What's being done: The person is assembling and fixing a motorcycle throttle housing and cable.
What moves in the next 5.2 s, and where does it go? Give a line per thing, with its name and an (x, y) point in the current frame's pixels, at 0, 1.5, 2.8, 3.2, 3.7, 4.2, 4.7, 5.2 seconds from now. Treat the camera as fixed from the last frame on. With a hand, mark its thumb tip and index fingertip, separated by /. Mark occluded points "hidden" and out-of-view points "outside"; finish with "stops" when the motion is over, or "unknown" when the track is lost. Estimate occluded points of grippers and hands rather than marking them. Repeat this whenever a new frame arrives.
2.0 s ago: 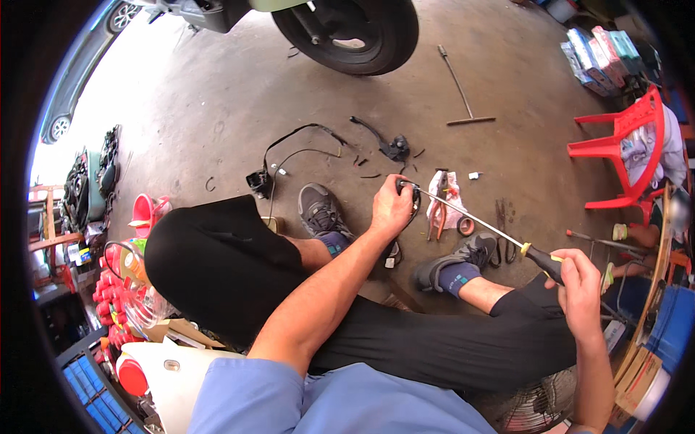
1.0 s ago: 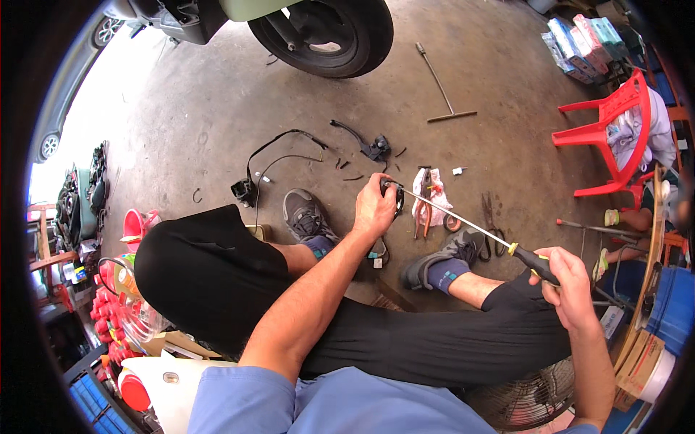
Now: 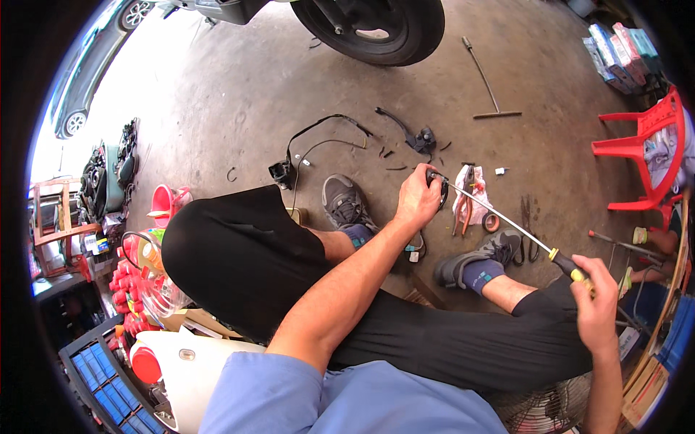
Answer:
long screwdriver with black and yellow handle: (530, 237) (543, 248) (558, 237) (551, 231) (547, 228) (545, 229) stops
black throttle grip with housing and cable: (439, 195) (429, 211) (427, 217) stops
left hand: (438, 176)/(431, 170) (436, 182)/(446, 175) (433, 182)/(449, 184) (433, 185)/(449, 189) stops
right hand: (578, 275)/(577, 260) (588, 320)/(605, 288) (613, 305)/(626, 283) (612, 293)/(624, 270) (612, 289)/(622, 266) stops

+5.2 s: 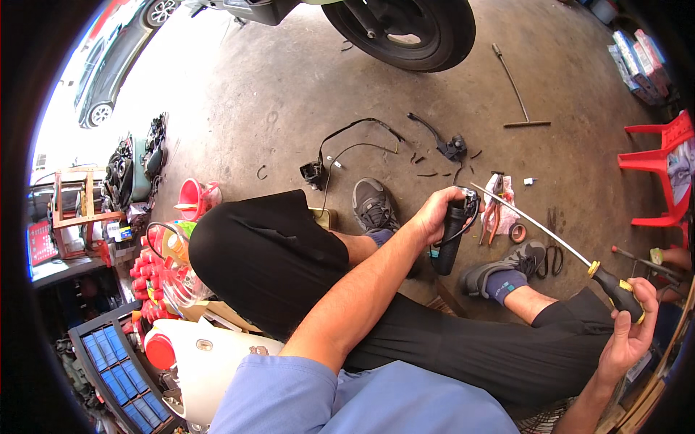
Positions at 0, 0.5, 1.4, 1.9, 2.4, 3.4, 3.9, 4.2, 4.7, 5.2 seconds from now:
long screwdriver with black and yellow handle: (567, 245) (568, 247) (566, 248) (566, 247) (566, 246) (562, 243) (556, 237) (551, 232) (551, 230) (559, 236)
left hand: (462, 194)/(475, 200) (463, 194)/(478, 203) (447, 169)/(478, 187) (445, 167)/(480, 187) (445, 167)/(482, 190) (448, 168)/(475, 186) (437, 169)/(464, 185) (434, 169)/(462, 183) (437, 168)/(465, 183) (443, 171)/(461, 183)
right hand: (625, 310)/(636, 286) (625, 312)/(635, 289) (623, 313)/(635, 291) (622, 312)/(635, 289) (623, 311)/(635, 288) (621, 305)/(633, 283) (622, 295)/(631, 273) (621, 290)/(631, 266) (620, 288)/(630, 265) (616, 294)/(628, 274)

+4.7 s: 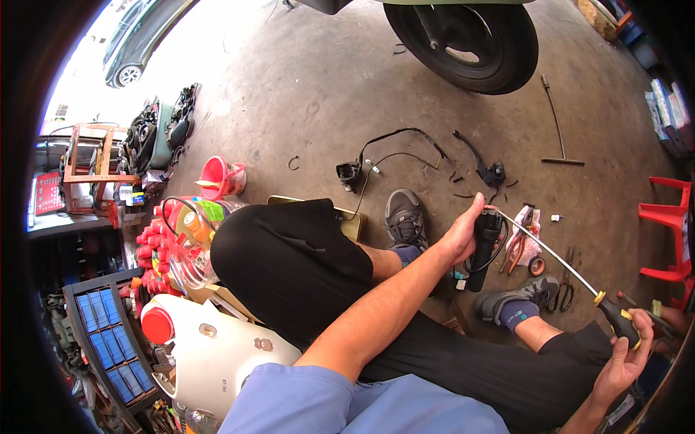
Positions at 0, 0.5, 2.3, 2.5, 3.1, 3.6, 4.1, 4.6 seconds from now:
long screwdriver with black and yellow handle: (574, 272) (582, 280) (571, 289) (571, 290) (569, 295) stops
black throttle grip with housing and cable: (484, 245) (482, 243) (482, 230) (486, 229) (487, 229) stops
left hand: (477, 192)/(500, 211) (482, 197)/(497, 211) (489, 212)/(485, 206) (491, 211)/(488, 203) (493, 210)/(489, 204) (497, 210)/(494, 202) stops
right hand: (625, 336)/(636, 316) (621, 341)/(633, 325) (603, 347)/(613, 326) (597, 346)/(602, 330) (589, 354)/(601, 328) (593, 353)/(599, 329) (601, 342)/(587, 335) (598, 340)/(585, 334)

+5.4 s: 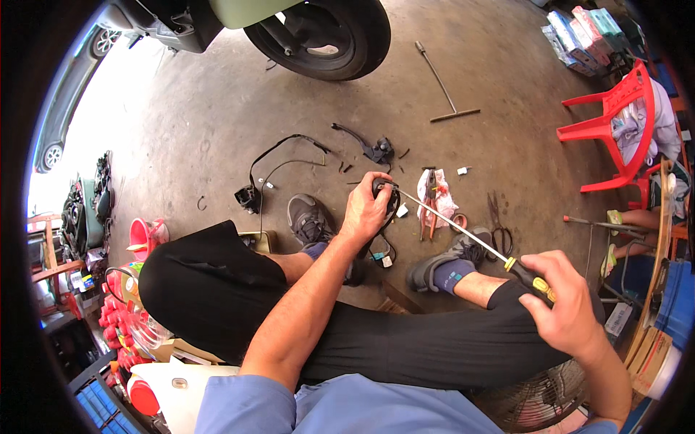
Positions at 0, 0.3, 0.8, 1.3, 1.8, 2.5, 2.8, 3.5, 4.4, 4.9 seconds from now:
long screwdriver with black and yellow handle: (488, 247) (487, 247) (487, 249) (485, 234) (482, 239) (472, 238) (468, 233) (470, 231) (473, 231) (466, 234)
right hand: (530, 293)/(533, 260) (529, 290)/(526, 269) (529, 297)/(530, 269) (541, 287)/(541, 257) (537, 291)/(538, 263) (537, 295)/(540, 258) (534, 292)/(533, 261) (532, 274)/(524, 255) (534, 262)/(523, 249) (523, 290)/(521, 255)

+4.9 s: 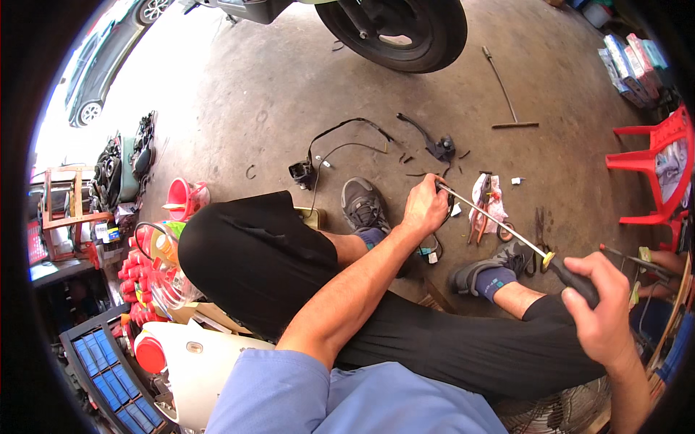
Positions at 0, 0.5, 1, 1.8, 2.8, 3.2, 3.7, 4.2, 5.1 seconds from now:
long screwdriver with black and yellow handle: (526, 241) (527, 244) (528, 242) (523, 244) (518, 239) stops
black throttle grip with housing and cable: (446, 202) (444, 203) (443, 203) (439, 206) (437, 210) stops
left hand: (443, 189)/(439, 181) (441, 187)/(438, 181) (444, 184)/(439, 180) (441, 184)/(437, 184) (441, 188)/(437, 187) (435, 185)/(429, 185) stops
right hand: (566, 303)/(571, 269) (567, 296)/(567, 267) (568, 291)/(571, 265) (549, 294)/(558, 265) (554, 283)/(553, 260) (543, 286)/(545, 264) (541, 284)/(542, 260) (544, 285)/(542, 257) (549, 285)/(548, 261)

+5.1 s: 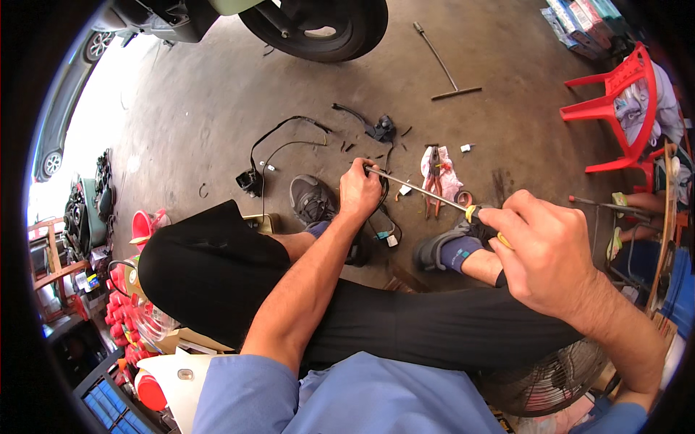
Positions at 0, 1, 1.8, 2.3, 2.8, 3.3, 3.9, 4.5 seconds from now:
long screwdriver with black and yellow handle: (455, 205) hidden (482, 212) (478, 210) (517, 214) (514, 207) stops
black throttle grip with housing and cable: (381, 191) (380, 199) (384, 198) (383, 197) (424, 209) stops
left hand: (375, 166)/(371, 166) (383, 164)/(381, 165) (385, 167)/(380, 167) (381, 167)/(375, 167) (440, 182)/(434, 182) (433, 182)/(427, 182) stops

